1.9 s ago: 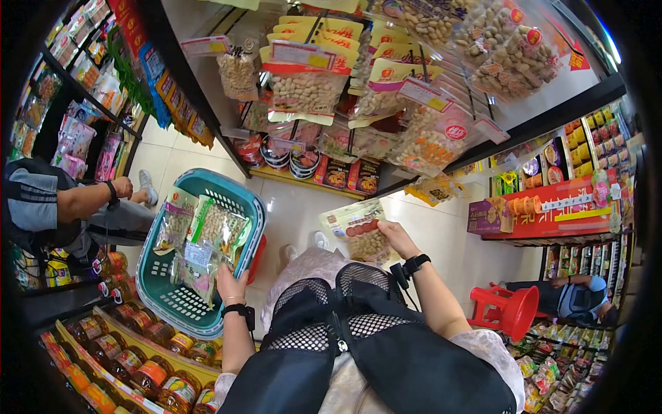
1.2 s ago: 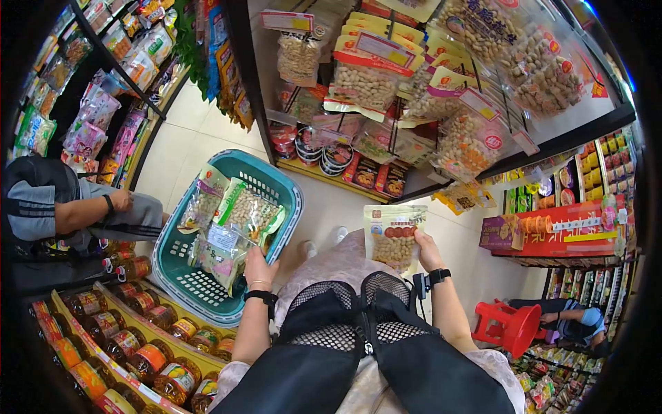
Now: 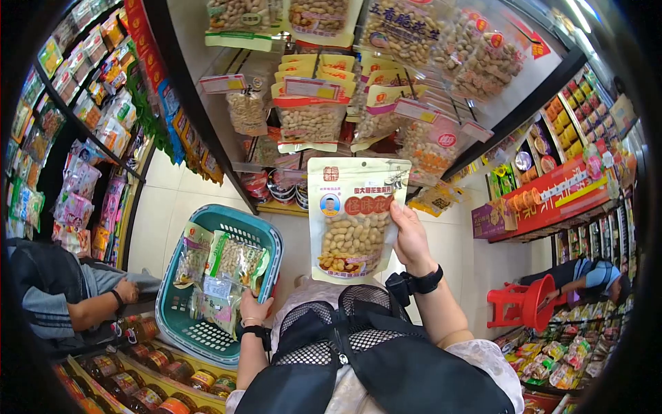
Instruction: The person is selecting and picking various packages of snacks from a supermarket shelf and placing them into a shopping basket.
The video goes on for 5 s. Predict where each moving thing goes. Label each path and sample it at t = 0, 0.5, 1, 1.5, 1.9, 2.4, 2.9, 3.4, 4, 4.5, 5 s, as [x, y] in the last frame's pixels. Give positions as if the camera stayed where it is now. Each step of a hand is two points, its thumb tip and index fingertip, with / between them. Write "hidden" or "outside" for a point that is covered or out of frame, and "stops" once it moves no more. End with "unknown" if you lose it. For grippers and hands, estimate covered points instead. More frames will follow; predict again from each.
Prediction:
pale yellow peanut pouch with red circles: [354, 219] [357, 219] [365, 211] [387, 207] [387, 209] [386, 209] [379, 208] [321, 33] [323, 7] outside outside
right hand: [395, 200]/[376, 197] [401, 199]/[382, 199] [406, 197]/[391, 194] [433, 189]/[415, 189] [431, 189]/[413, 188] [427, 187]/[411, 188] [420, 184]/[402, 185] outside outside [385, 14]/outside [378, 219]/[373, 217]

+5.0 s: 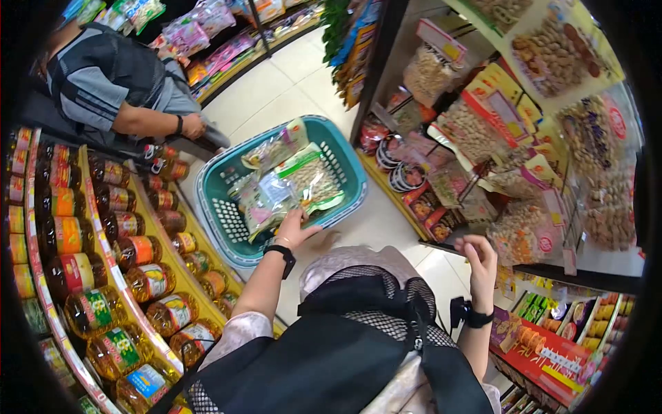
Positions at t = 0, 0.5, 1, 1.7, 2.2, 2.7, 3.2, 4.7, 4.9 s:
peanut pouch with purple band: [275, 145] [271, 143] [283, 148] [448, 200] [487, 220] [517, 203] [512, 194] [520, 182] [520, 182]
peanut pouch with green band: [311, 179] [311, 179] [311, 179] [311, 179] [311, 179] [311, 179] [311, 179] [311, 179] [301, 168]
left hand: [317, 226]/[304, 215] [260, 158]/[234, 162] [236, 146]/[242, 138] [376, 190]/[396, 178] [348, 214]/[344, 207] [328, 223]/[322, 212] [326, 219]/[317, 211] [293, 187]/[282, 193] [303, 183]/[293, 193]
right hand: [467, 242]/[464, 237] [473, 253]/[470, 249] [462, 248]/[459, 244] [465, 220]/[457, 203] [518, 224]/[515, 217] [546, 208]/[543, 202] [536, 198]/[537, 193] [472, 227]/[471, 225] [461, 234]/[461, 232]

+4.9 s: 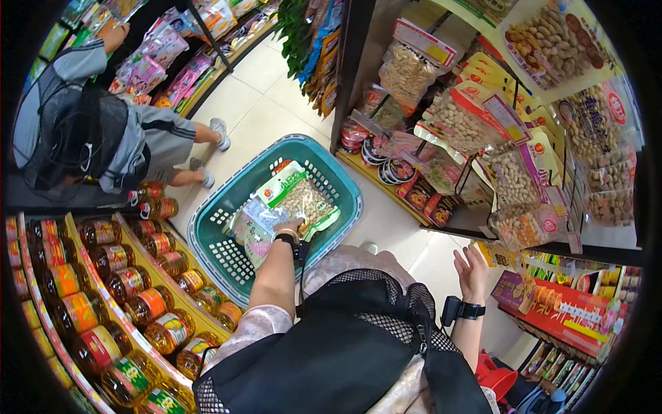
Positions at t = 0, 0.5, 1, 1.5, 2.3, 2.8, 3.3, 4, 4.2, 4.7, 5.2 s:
peanut pouch with green band: [298, 199] [304, 202] [379, 242] [500, 5] outside stops
clear peanut bag with green lettering: hidden hidden hidden [300, 212] [300, 212] [300, 212] [296, 203] [294, 206] [315, 231] [487, 272] [485, 270]
left hand: [302, 210]/[294, 220] [298, 205]/[292, 206] [349, 290]/[351, 249] [324, 293]/[325, 288] [302, 258]/[299, 254] [261, 238]/[245, 232] [280, 207]/[262, 212] [269, 204]/[271, 194] [263, 222]/[266, 203] [415, 251]/[421, 230] [399, 253]/[397, 234]
right hand: [471, 247]/[470, 241] [454, 234]/[451, 228] [416, 274]/[411, 218] [588, 81]/[588, 51] [556, 55]/[585, 45] [451, 244]/[455, 229] [443, 258]/[446, 247] [443, 263]/[444, 254] [437, 261]/[440, 248] [479, 256]/[476, 233] [491, 270]/[490, 260]

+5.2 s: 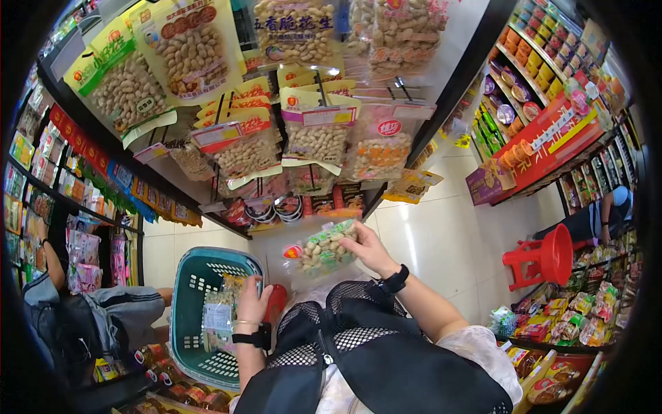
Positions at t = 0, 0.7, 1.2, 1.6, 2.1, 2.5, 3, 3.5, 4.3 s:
clear peanut bag with green lettering: [319, 249] [338, 256] [338, 229] [301, 233] [257, 225] [266, 213] [281, 232] [321, 255] [339, 263]
left hand: [270, 286]/[258, 275] [260, 318]/[244, 307] [263, 320]/[248, 311] [263, 323]/[248, 314] [261, 317]/[247, 310] [261, 313]/[247, 306] [260, 309]/[248, 304] [262, 312]/[250, 305] [261, 315]/[248, 307]
right hand: [341, 238]/[338, 229] [349, 245]/[350, 235] [359, 209]/[355, 198] [322, 214]/[316, 200] [272, 199]/[268, 190] [284, 182]/[280, 176] [294, 207]/[293, 200] [324, 242]/[328, 233] [347, 250]/[349, 249]

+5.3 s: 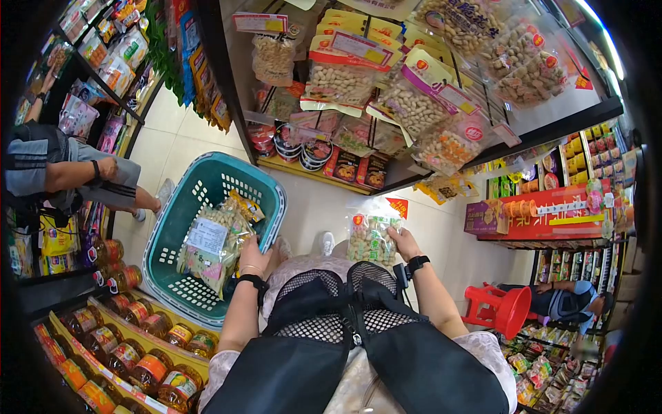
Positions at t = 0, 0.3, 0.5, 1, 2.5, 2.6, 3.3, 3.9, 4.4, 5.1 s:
clear peanut bag with green lettering: [372, 234] [370, 232] [368, 203] [359, 173] hidden hidden hidden hidden hidden hidden
clear peanut bag with green lettering and white sticker: [211, 238] [211, 238] [211, 238] [211, 238] [211, 238] [211, 238] [213, 242] [251, 221] [343, 177] [349, 200]
left hand: [269, 247]/[257, 235] [271, 247]/[257, 236] [271, 245]/[260, 233] [277, 237]/[265, 226] [276, 251]/[259, 240] [250, 243]/[240, 242] [209, 253]/[207, 258] [226, 223]/[249, 218] [312, 209]/[301, 193] [319, 227]/[312, 216]
right hand: [388, 226]/[387, 227] [383, 214]/[382, 214] [383, 188]/[382, 189] [374, 160]/[373, 158] [393, 239]/[392, 239] [396, 239]/[395, 239] [389, 245]/[388, 244] [289, 221]/[278, 186] [382, 150]/[364, 156] [371, 182]/[362, 185]

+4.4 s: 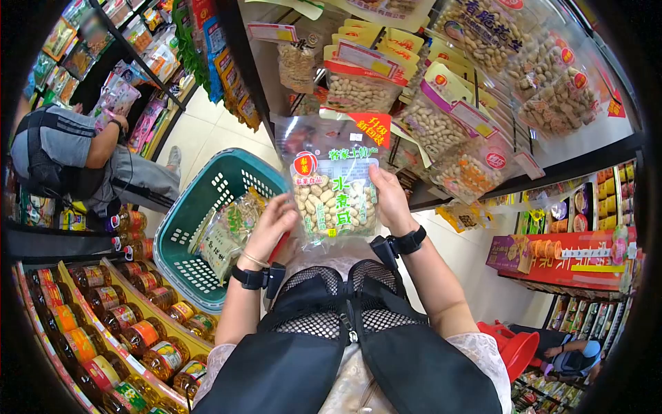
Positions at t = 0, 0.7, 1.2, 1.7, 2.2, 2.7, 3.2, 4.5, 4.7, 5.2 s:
clear peanut bag with green lettering and white sticker: [331, 184] [346, 210] [384, 220] [380, 193] [383, 194] [387, 185] [389, 164] [389, 159] stops
pale green peanut bag with black lettering: [219, 244] [219, 244] [219, 244] [219, 244] [219, 244] [219, 244] [219, 244] [223, 243] [220, 240] [224, 229]
left hand: [292, 210]/[289, 193] [309, 230]/[306, 219] [267, 262]/[252, 250] [263, 258]/[252, 249] [263, 256]/[253, 247] [264, 255]/[253, 246] [261, 254]/[252, 245] [225, 250]/[223, 256] [220, 244]/[219, 246] [213, 258]/[208, 246]
right hand: [372, 163]/[354, 166] [370, 195]/[362, 197] [396, 212]/[391, 212] [394, 190]/[387, 188] [395, 190]/[389, 190] [398, 181]/[392, 180] [404, 174]/[400, 177] [391, 260]/[391, 261] [390, 255]/[389, 255] [364, 217]/[363, 212]

